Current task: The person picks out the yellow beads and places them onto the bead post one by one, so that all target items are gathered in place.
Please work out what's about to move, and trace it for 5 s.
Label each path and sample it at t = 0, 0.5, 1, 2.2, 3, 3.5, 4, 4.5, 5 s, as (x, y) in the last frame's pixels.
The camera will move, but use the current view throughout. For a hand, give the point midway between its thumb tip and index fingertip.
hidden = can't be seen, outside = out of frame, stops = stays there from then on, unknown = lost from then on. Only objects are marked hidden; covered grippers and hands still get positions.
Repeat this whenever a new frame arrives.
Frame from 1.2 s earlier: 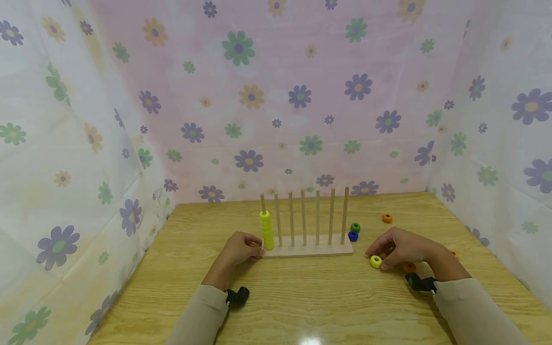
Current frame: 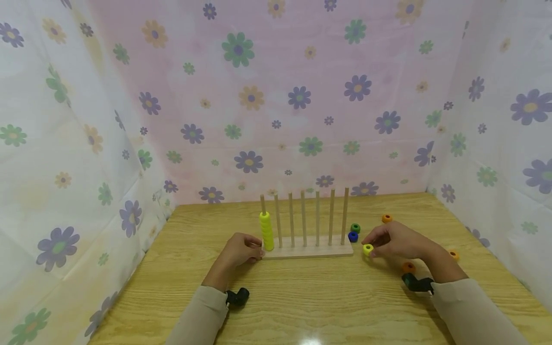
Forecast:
yellow bead: (367, 250) (355, 244) (345, 232) (314, 205) (296, 193) (276, 191) (266, 192) (262, 192) (262, 188)
right hand: (373, 251) (360, 245) (351, 233) (319, 208) (301, 197) (281, 194) (271, 194) (266, 195) (266, 191)

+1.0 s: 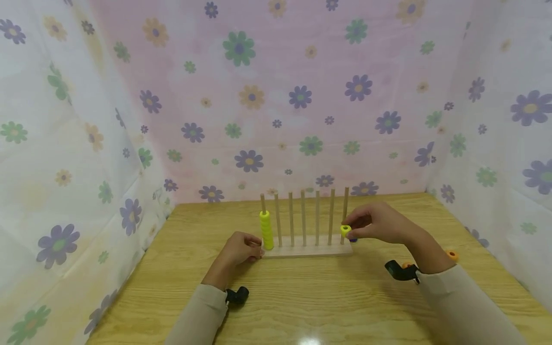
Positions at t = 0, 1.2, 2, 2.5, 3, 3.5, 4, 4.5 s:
yellow bead: (345, 231) (314, 204) (297, 192) (277, 190) (267, 191) (262, 191) (262, 187) (262, 192)
right hand: (350, 232) (319, 208) (302, 196) (282, 193) (271, 193) (266, 194) (267, 190) (266, 194)

